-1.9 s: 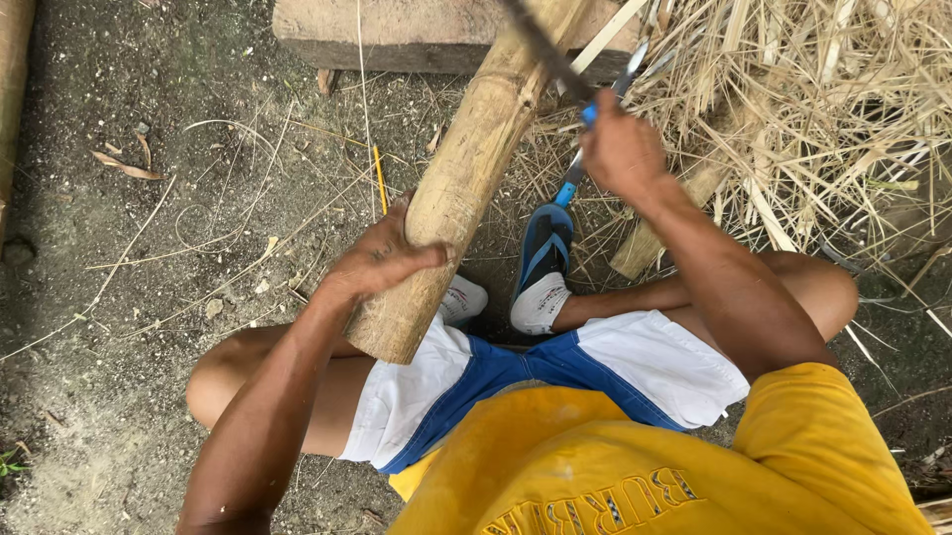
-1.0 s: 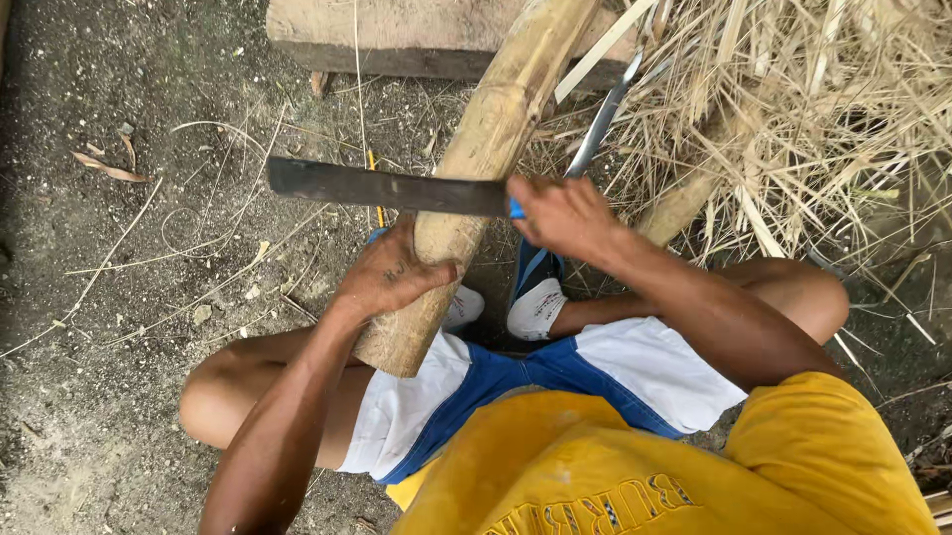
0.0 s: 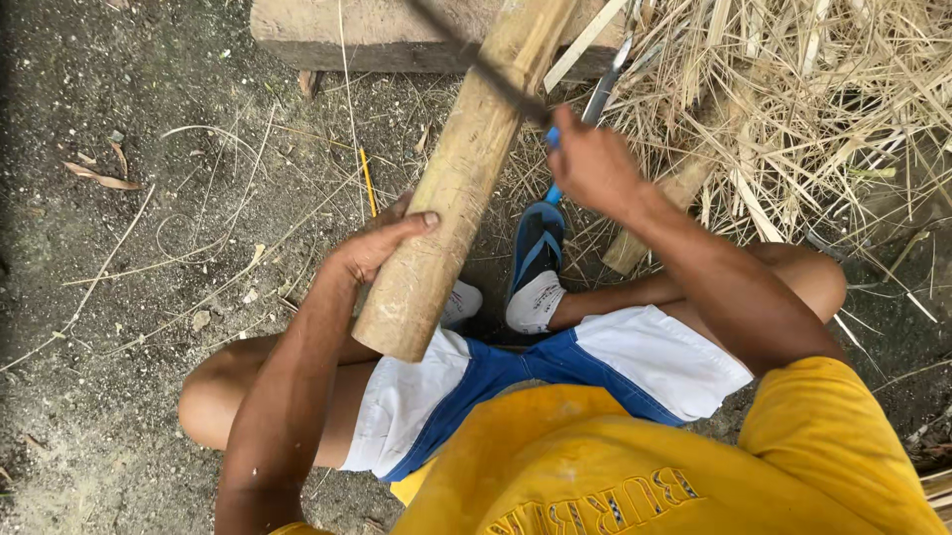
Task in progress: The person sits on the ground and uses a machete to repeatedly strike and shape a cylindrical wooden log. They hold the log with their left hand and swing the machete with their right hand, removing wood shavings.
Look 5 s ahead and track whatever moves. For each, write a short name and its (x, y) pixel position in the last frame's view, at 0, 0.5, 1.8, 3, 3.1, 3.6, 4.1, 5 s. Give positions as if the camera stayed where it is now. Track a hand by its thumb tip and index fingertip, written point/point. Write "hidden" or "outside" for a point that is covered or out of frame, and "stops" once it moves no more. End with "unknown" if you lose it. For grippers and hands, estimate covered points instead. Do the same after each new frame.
left hand: (436, 222)/(414, 193) (468, 246)/(453, 203) (484, 258)/(448, 206) (481, 245)/(460, 193) (482, 242)/(465, 191) (486, 243)/(470, 207) (484, 249)/(458, 210) (495, 245)/(466, 197)
right hand: (567, 154)/(568, 133) (562, 174)/(563, 161) (578, 159)/(588, 137) (581, 150)/(588, 137) (573, 160)/(572, 150) (573, 170)/(581, 149) (595, 137)/(608, 106) (571, 187)/(578, 167)

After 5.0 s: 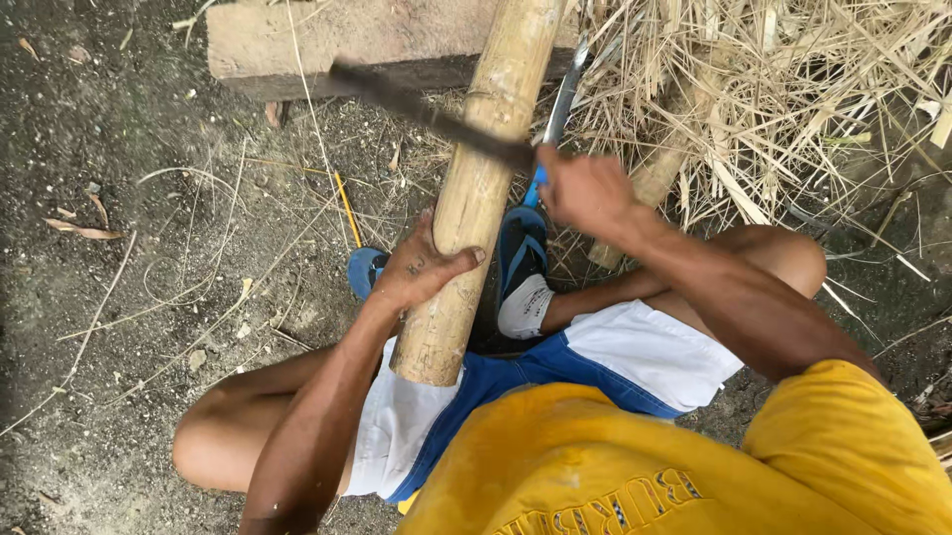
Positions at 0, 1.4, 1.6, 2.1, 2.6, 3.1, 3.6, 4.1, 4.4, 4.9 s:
left hand: (478, 255)/(445, 210) (479, 262)/(436, 212) (461, 244)/(449, 215) (470, 250)/(456, 217) (463, 251)/(445, 216) (459, 257)/(436, 220) (472, 257)/(456, 219) (476, 260)/(452, 221) (482, 263)/(456, 224) (492, 265)/(452, 226)
right hand: (549, 185)/(554, 165) (628, 88)/(636, 72) (597, 130)/(604, 96) (549, 197)/(543, 158) (544, 194)/(543, 165) (606, 106)/(610, 91) (566, 158)/(578, 136) (608, 119)/(613, 100) (575, 158)/(578, 135) (603, 128)/(610, 108)

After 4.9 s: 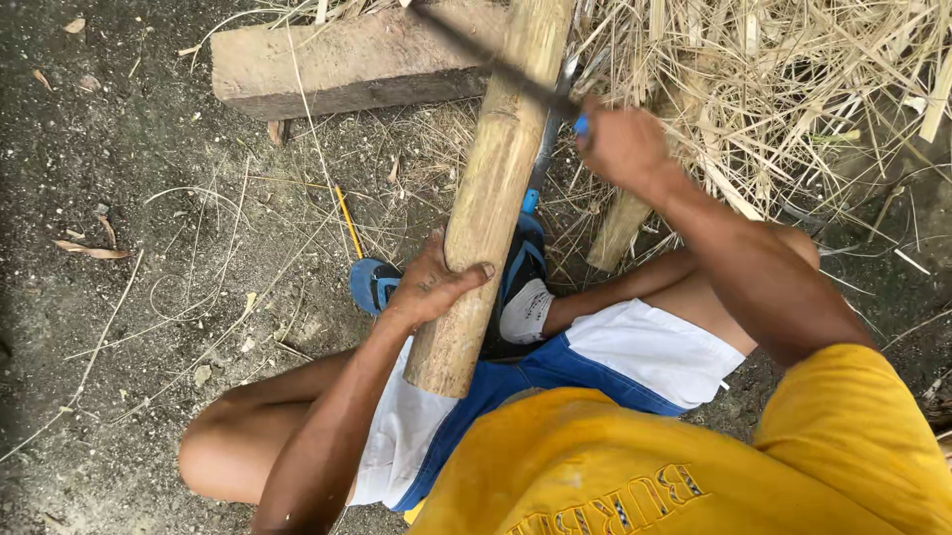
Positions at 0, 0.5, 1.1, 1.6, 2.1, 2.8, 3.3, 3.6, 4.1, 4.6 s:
left hand: (489, 270)/(450, 234) (496, 267)/(436, 224) (474, 252)/(452, 218) (475, 252)/(461, 224) (480, 261)/(453, 230) (480, 260)/(455, 227) (480, 260)/(453, 223) (473, 251)/(451, 220) (457, 253)/(458, 234) (475, 262)/(460, 232)
right hand: (592, 132)/(597, 113) (579, 174)/(581, 155) (565, 172)/(571, 151) (573, 165)/(572, 129) (568, 153)/(570, 134) (581, 136)/(583, 114) (616, 103)/(623, 71) (565, 172)/(562, 152) (596, 137)/(604, 114) (571, 162)/(578, 142)

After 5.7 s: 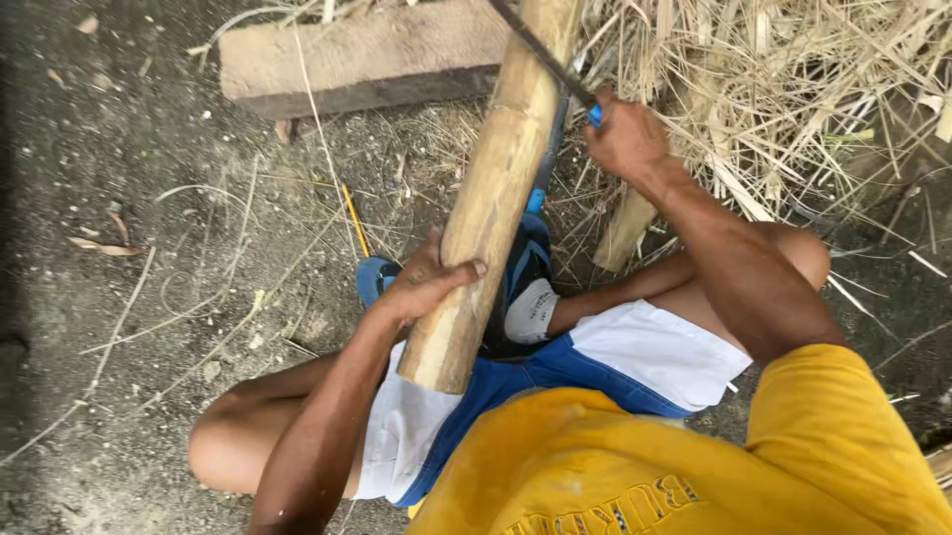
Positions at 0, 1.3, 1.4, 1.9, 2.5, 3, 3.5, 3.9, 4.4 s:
left hand: (481, 270)/(454, 231) (492, 259)/(450, 222) (491, 262)/(468, 230) (487, 260)/(453, 228) (471, 255)/(467, 234) (481, 254)/(449, 224) (492, 260)/(475, 230) (499, 255)/(483, 222) (510, 261)/(480, 228)
right hand: (590, 131)/(590, 112) (635, 109)/(639, 97) (590, 167)/(594, 144) (583, 184)/(584, 161) (622, 141)/(625, 125) (574, 182)/(573, 160) (558, 212)/(562, 188) (594, 179)/(589, 158) (596, 145)/(603, 131)

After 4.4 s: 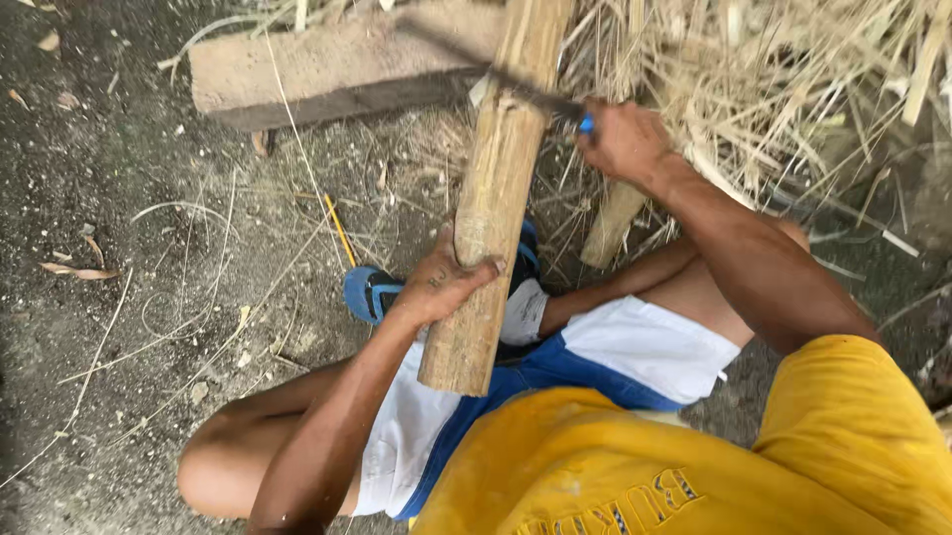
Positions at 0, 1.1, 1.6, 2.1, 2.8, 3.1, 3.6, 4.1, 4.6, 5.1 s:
left hand: (496, 265)/(465, 233) (501, 144)/(437, 61) (376, 248)/(332, 167) (354, 252)/(300, 195) (380, 275)/(331, 247) (387, 274)/(333, 240) (383, 280)/(329, 248) (382, 271)/(325, 248) (390, 277)/(332, 251) (390, 274)/(335, 250)
right hand: (577, 150)/(583, 136) (530, 126)/(538, 100) (542, 68)/(559, 51) (469, 123)/(484, 97) (410, 198)/(421, 170) (417, 197)/(433, 158) (439, 95)/(474, 77) (434, 169)/(443, 145) (452, 76)/(439, 16) (424, 137)/(450, 117)

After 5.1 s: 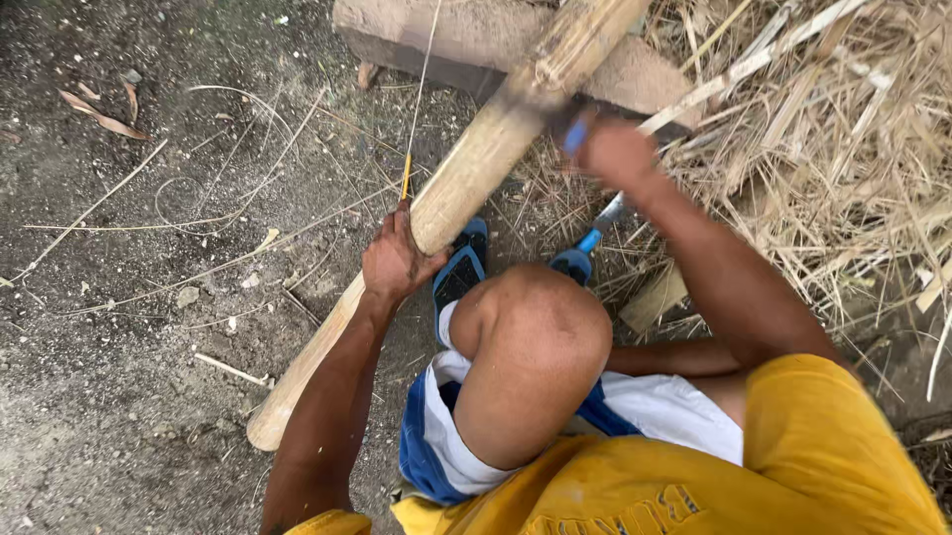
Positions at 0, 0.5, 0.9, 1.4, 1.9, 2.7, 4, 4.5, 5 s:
left hand: (448, 253)/(402, 206) (456, 253)/(408, 203) (458, 255)/(414, 204) (457, 270)/(421, 200) (477, 260)/(431, 199) (469, 254)/(421, 200) (459, 254)/(420, 212) stops
right hand: (554, 148)/(579, 142) (651, 88)/(694, 85) (688, 77)/(740, 65) (620, 140)/(642, 135) (575, 166)/(596, 145) (555, 187)/(571, 167) (646, 82)/(671, 59) (587, 143)/(603, 139) (631, 89)/(649, 68)

